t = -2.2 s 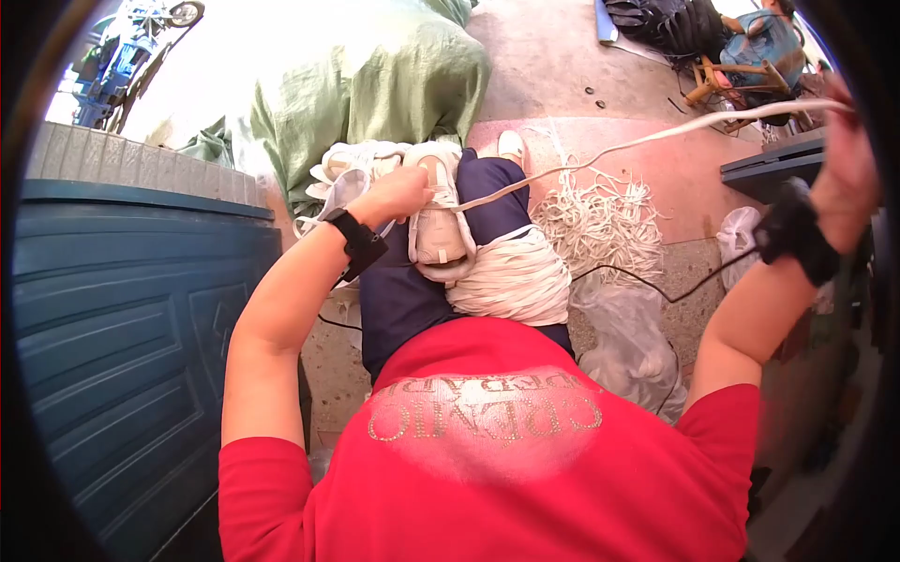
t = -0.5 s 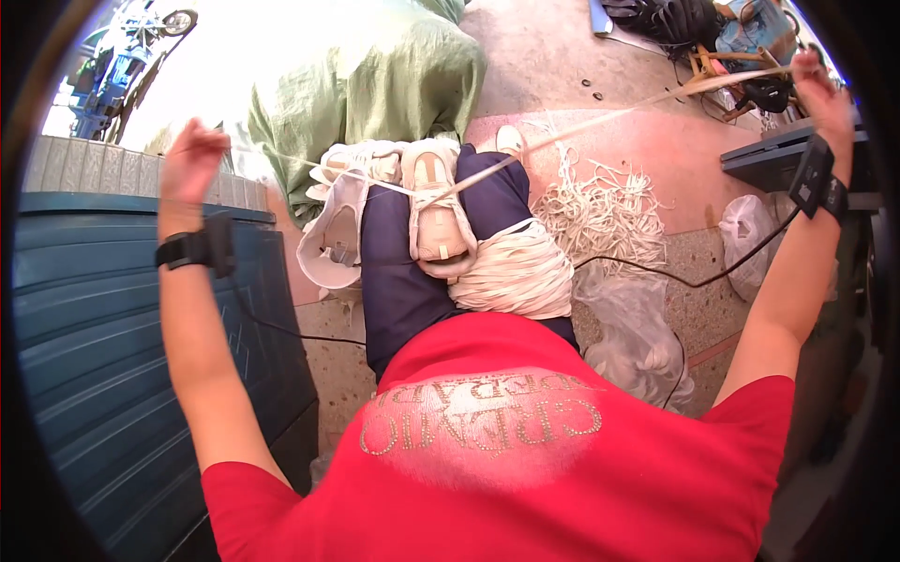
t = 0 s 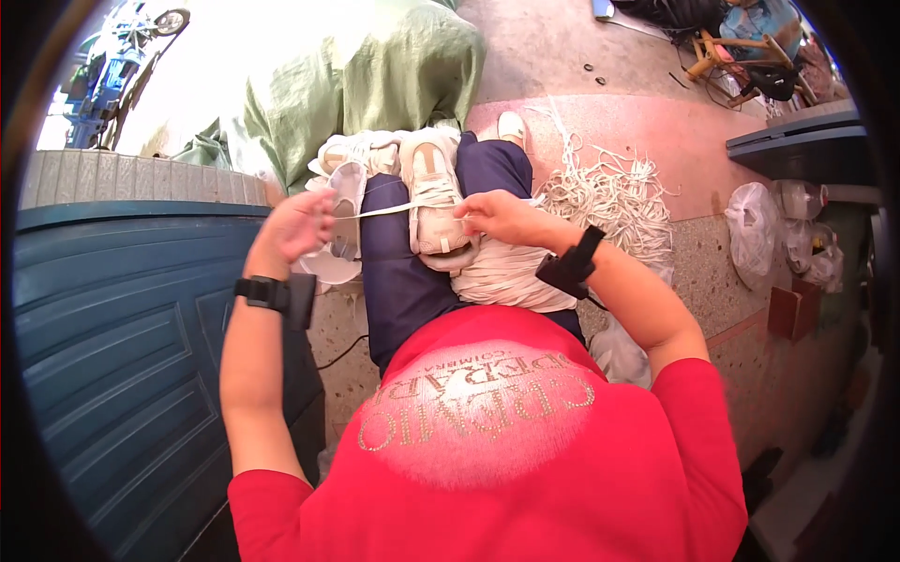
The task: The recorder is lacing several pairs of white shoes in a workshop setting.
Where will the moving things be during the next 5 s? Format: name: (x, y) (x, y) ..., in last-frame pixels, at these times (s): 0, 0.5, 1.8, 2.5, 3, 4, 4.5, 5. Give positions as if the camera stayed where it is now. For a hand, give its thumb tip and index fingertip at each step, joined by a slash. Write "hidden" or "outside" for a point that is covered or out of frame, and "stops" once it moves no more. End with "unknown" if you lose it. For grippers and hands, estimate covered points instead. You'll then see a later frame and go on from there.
flat white shoelace: (433, 198) (437, 193) (436, 191) (440, 184) (456, 196) (431, 185) (434, 193) (450, 192)
left hand: (326, 190)/(330, 194) (404, 215)/(405, 212) (421, 215)/(416, 206) (436, 172)/(426, 170) (410, 180)/(415, 171) (412, 201)/(410, 180) (399, 187)/(404, 171) (444, 130)/(448, 149)
right hand: (470, 220)/(460, 219) (477, 196)/(472, 194) (464, 208)/(465, 204) (460, 199)/(453, 192) (753, 12)/(774, 46) (427, 215)/(433, 214) (671, 98)/(684, 132) unknown

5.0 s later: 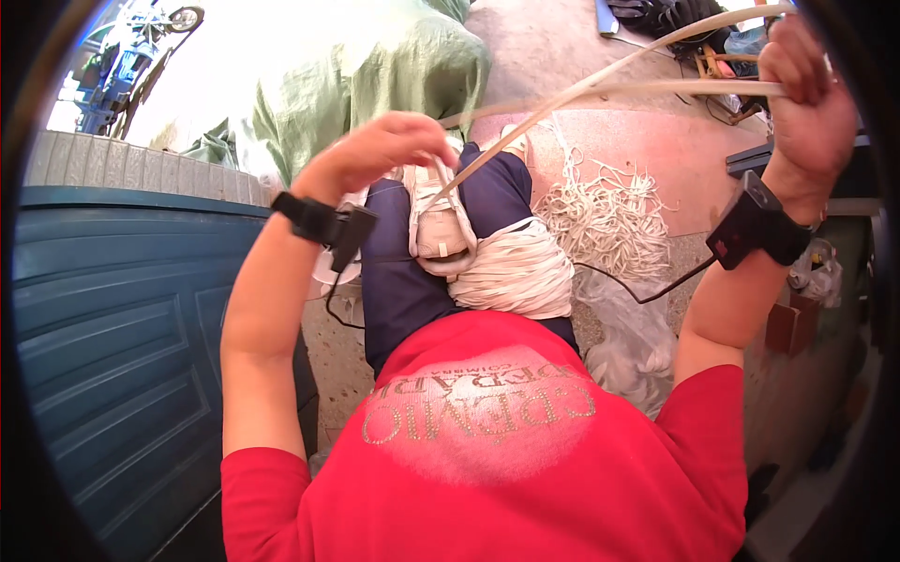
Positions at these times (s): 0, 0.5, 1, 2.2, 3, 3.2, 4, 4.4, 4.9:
white and beige sneaker: (439, 209) (436, 206) (438, 208) (437, 208) (423, 227) (411, 214) (435, 209) stops
flat white shoelace: (444, 192) (435, 203) (442, 204) (432, 202) (417, 209) (413, 204) (450, 196) (429, 205) (435, 202)
left hand: (442, 137)/(447, 155) (248, 175)/(252, 176) (430, 208)/(416, 203) (165, 163)/(173, 160) (415, 94)/(435, 103) (316, 9)/(336, 3) (423, 193)/(427, 206) (126, 148)/(135, 143) (417, 214)/(417, 211)

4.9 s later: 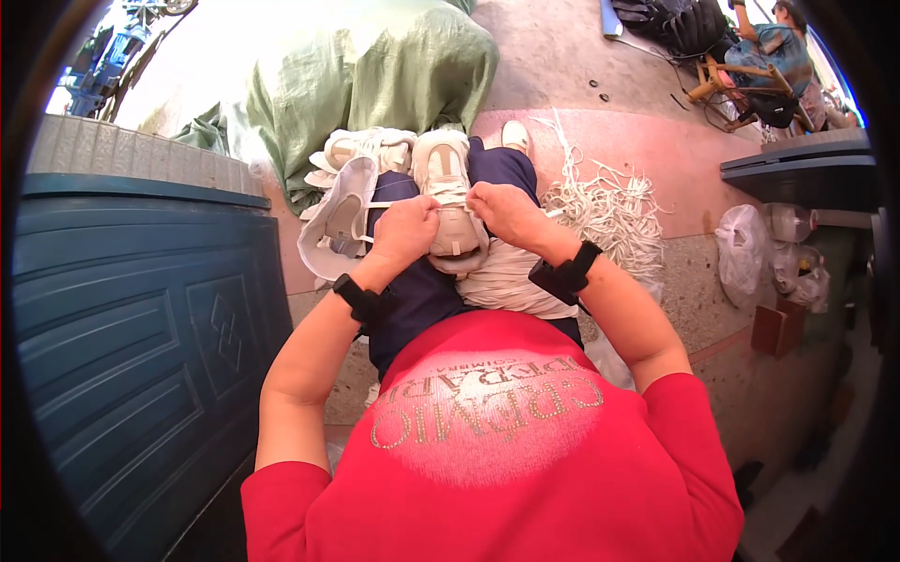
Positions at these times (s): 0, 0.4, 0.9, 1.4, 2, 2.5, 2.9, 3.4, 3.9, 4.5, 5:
left hand: (431, 209)/(429, 206) (440, 212)/(431, 215) (445, 211)/(443, 215) (440, 206)/(433, 211) (441, 214)/(443, 208) (437, 216)/(432, 194) (456, 199)/(444, 204) (455, 248)/(449, 246) (453, 246)/(450, 244) (427, 218)/(436, 190) (421, 207)/(435, 184)
right hand: (471, 202)/(470, 197) (462, 228)/(458, 223) (475, 223)/(469, 219) unknown

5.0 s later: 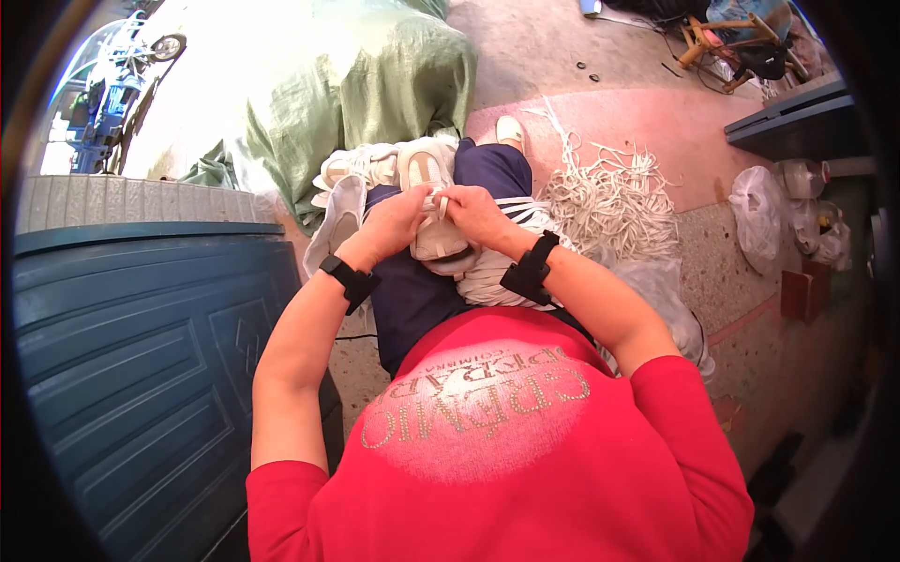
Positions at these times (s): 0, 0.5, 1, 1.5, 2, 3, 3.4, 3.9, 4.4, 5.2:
flat white shoelace: (437, 201) (458, 215) (447, 211) (431, 209) (420, 210) (435, 208) (434, 201) (436, 205) (463, 201) (436, 209)
left hand: (411, 215)/(421, 191) (168, 275)/(168, 271) (401, 225)/(418, 217) (240, 185)/(258, 188) (127, 242)/(138, 237) (403, 231)/(402, 232) (410, 222)/(407, 223) (418, 231)/(414, 223) (474, 191)/(472, 179) (422, 193)/(416, 172)
right hand: (448, 195)/(441, 196) (710, 176)/(709, 177) (682, 139)/(676, 135) (715, 147)/(709, 146) (766, 140)/(762, 137) (472, 216)/(468, 212) (469, 213)/(465, 209) (466, 221)/(472, 216) (464, 219)/(461, 210) (645, 15)/(649, 42)

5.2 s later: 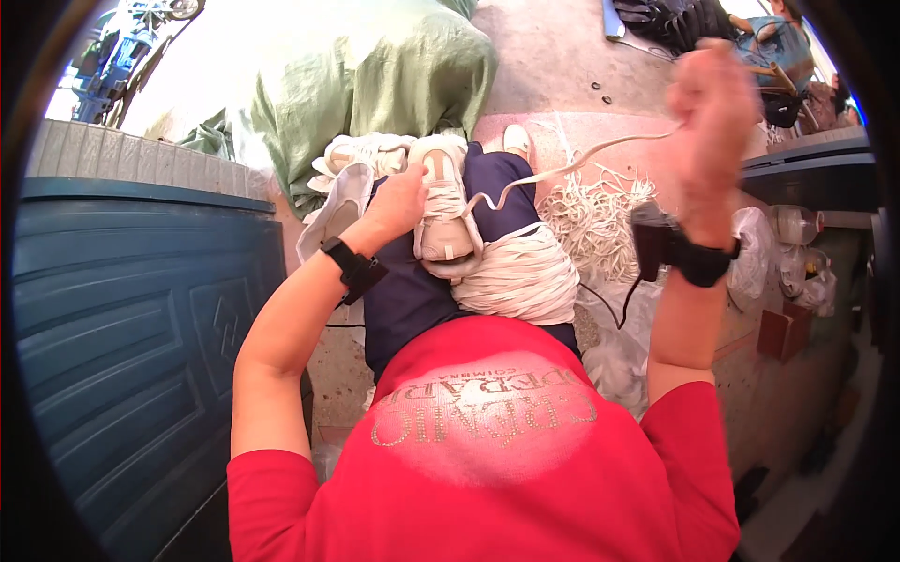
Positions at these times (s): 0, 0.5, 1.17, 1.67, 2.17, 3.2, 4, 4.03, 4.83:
flat white shoelace: (454, 209) (441, 206) (450, 198) (448, 201) (445, 209) (446, 207) (448, 211) (449, 211) (471, 223)
left hand: (434, 190)/(431, 169) (407, 213)/(417, 190) (425, 200)/(427, 180) (218, 107)/(227, 112) (402, 218)/(404, 224) (417, 235)/(415, 233) (425, 239)/(419, 226) (428, 237)/(422, 223) (452, 198)/(453, 195)
right hand: (701, 64)/(697, 89) (436, 227)/(442, 229) outside/(749, 38) (721, 76)/(716, 82) (488, 215)/(487, 214) (488, 220)/(483, 214) (482, 226)/(486, 223) (483, 223)/(485, 221) (714, 57)/(680, 66)

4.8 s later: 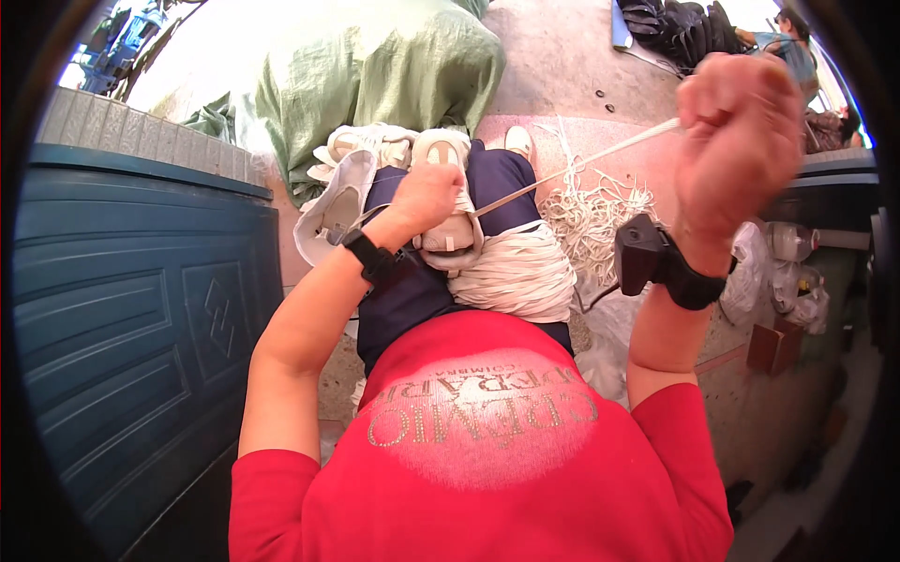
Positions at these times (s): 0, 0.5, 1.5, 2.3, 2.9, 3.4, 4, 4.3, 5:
flat white shoelace: (472, 214) (452, 197) (462, 213) (448, 202) (440, 195) (448, 202) (453, 203) (445, 211) (444, 205)
left hand: (451, 191)/(452, 189) (433, 208)/(439, 199) (467, 200)/(444, 204) (407, 208)/(410, 202) (407, 216)/(403, 217) (407, 208)/(408, 202) (261, 109)/(273, 110) (384, 209)/(389, 217) (410, 225)/(407, 225)
right hand: (719, 60)/(687, 67) (470, 224)/(475, 211) (462, 249)/(478, 248) (536, 237)/(555, 243) (426, 232)/(431, 227) (593, 126)/(602, 157) (610, 108)/(602, 119) (488, 226)/(488, 228) (479, 223)/(479, 220)

